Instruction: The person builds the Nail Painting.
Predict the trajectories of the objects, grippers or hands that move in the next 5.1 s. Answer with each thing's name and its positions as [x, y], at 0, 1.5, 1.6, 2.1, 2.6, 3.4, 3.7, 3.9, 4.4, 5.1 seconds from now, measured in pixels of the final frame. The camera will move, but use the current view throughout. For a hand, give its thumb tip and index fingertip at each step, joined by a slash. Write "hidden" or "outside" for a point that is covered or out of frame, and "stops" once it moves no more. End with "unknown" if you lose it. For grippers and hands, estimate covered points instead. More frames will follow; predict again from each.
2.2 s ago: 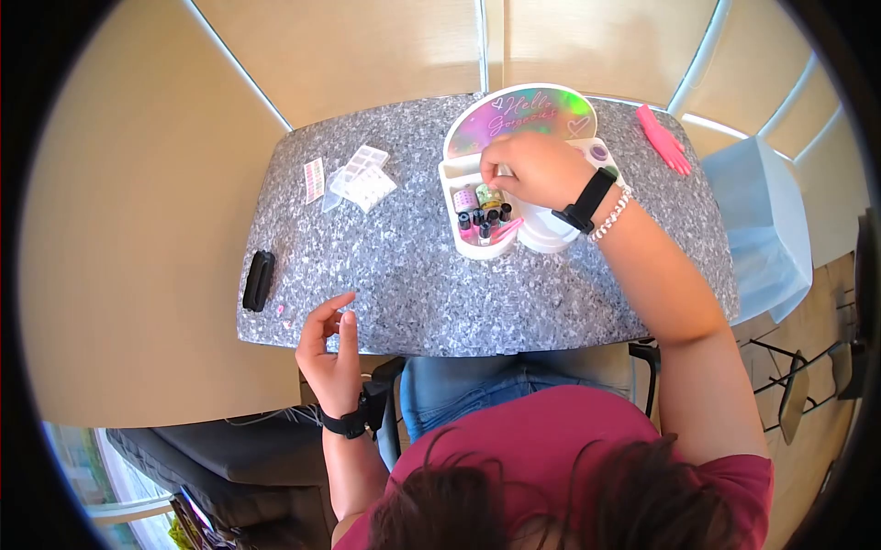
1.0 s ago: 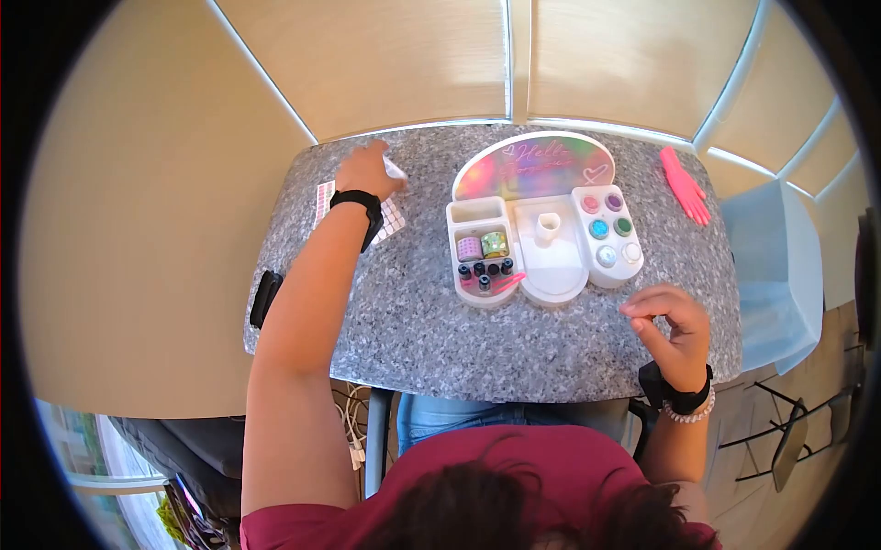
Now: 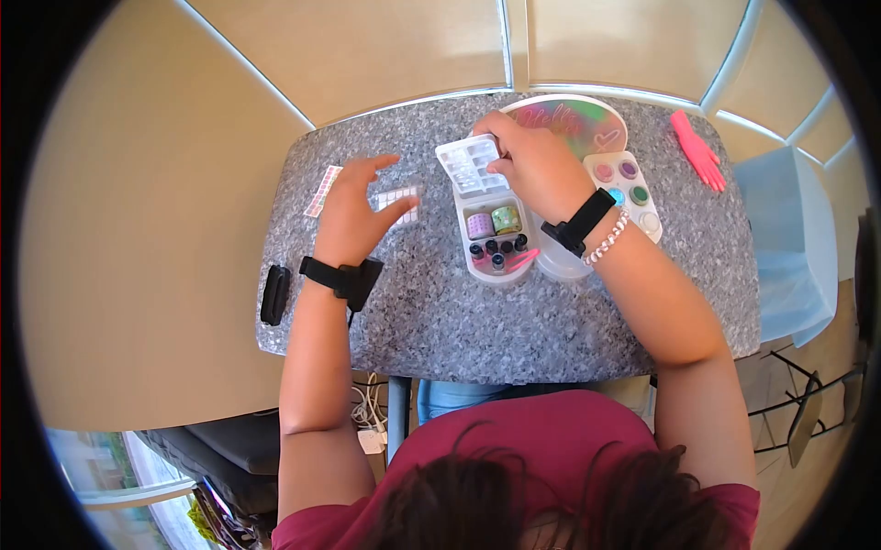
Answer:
clear case of false nails: [398, 205] [398, 205] [398, 205] [398, 205] [400, 205] [379, 171] [434, 168] [470, 173] [471, 182] [473, 180]
left hand: [411, 194]/[389, 153] [474, 193]/[473, 185] [472, 194]/[471, 185] [473, 194]/[473, 189] [406, 182]/[406, 176] [378, 191]/[368, 135] [435, 193]/[409, 121] [436, 190]/[412, 131] [357, 188]/[340, 168] [358, 211]/[352, 181]
right hand: [492, 160]/[485, 133] [501, 159]/[494, 142] [499, 157]/[493, 140] [502, 155]/[495, 138] [507, 150]/[503, 131] [485, 182]/[486, 173] [465, 181]/[467, 166] [485, 165]/[483, 150] [500, 168]/[502, 168] [501, 175]/[505, 169]

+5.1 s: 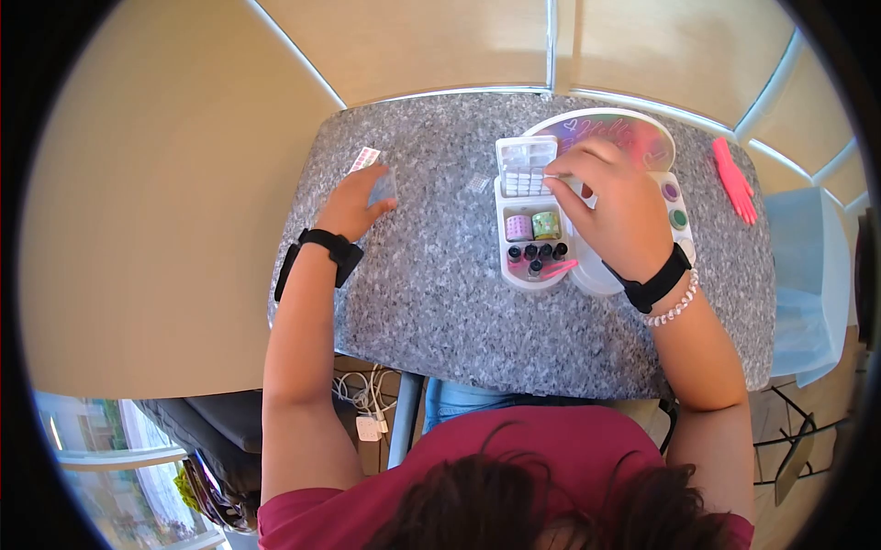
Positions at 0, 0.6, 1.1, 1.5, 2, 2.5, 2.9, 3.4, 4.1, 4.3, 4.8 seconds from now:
small clear plastic case: [381, 188] [508, 181] [531, 185] [533, 185] [541, 184] [551, 184] stops
pink nail sticker sheet: [363, 162] [363, 162] [368, 161] [369, 178] [525, 177] [559, 171] [543, 182] [560, 190] stops
small shiny gem sticker sheet: [476, 183] [476, 183] [476, 183] [476, 183] [476, 183] [476, 183] [476, 183] [469, 182] [563, 228] [557, 219] hidden
left hand: [390, 197]/[386, 165] [514, 182]/[516, 163] [379, 161]/[363, 145] [365, 176]/[351, 167] [511, 186]/[497, 178] [461, 183]/[462, 162] [468, 182]/[469, 163] [469, 181]/[459, 169] [534, 234]/[545, 220] [535, 213]/[538, 207] [513, 193]/[513, 189]
right hand: [556, 181]/[560, 177] [540, 188]/[538, 168] [550, 185]/[560, 182] [548, 184]/[574, 188] [558, 167]/[554, 154] [577, 171]/[579, 164] [568, 178]/[570, 172] [592, 187]/[599, 142] [580, 237]/[583, 209] [570, 224]/[587, 193] [674, 209]/[686, 191]

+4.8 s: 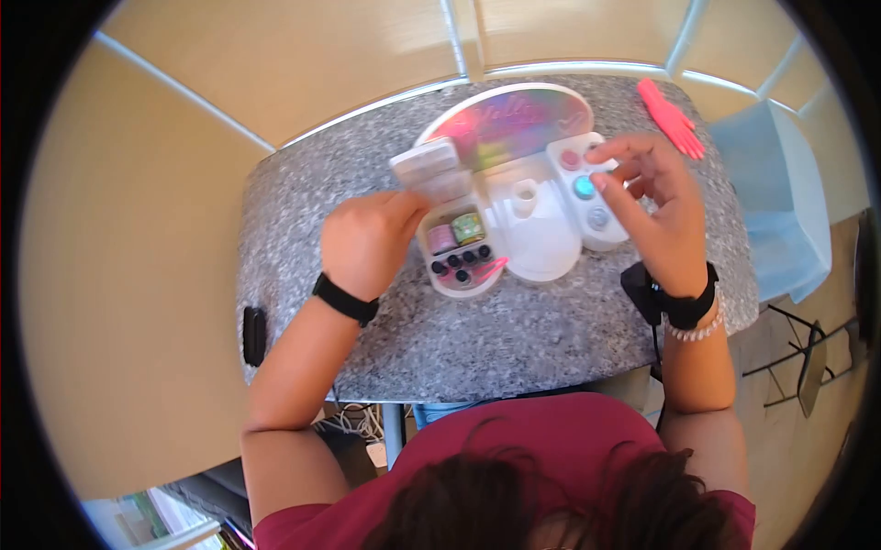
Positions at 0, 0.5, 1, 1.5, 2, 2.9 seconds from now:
pink practice hand: [670, 118] [660, 112] [634, 139] [554, 185] [533, 166] [535, 159]
white nail salon stand with holographic backboard: [518, 187] [518, 187] [520, 186] [529, 189] [525, 165] [527, 147]
left hand: [420, 207]/[420, 203] [417, 205]/[416, 200] [438, 284]/[395, 162] [468, 310]/[408, 192] [445, 243]/[404, 172] [340, 194]/[368, 191]
right hand: [591, 177]/[600, 153] [667, 141]/[675, 105] [646, 170]/[635, 121] [560, 236]/[566, 173] [533, 225]/[541, 170] [677, 159]/[655, 152]

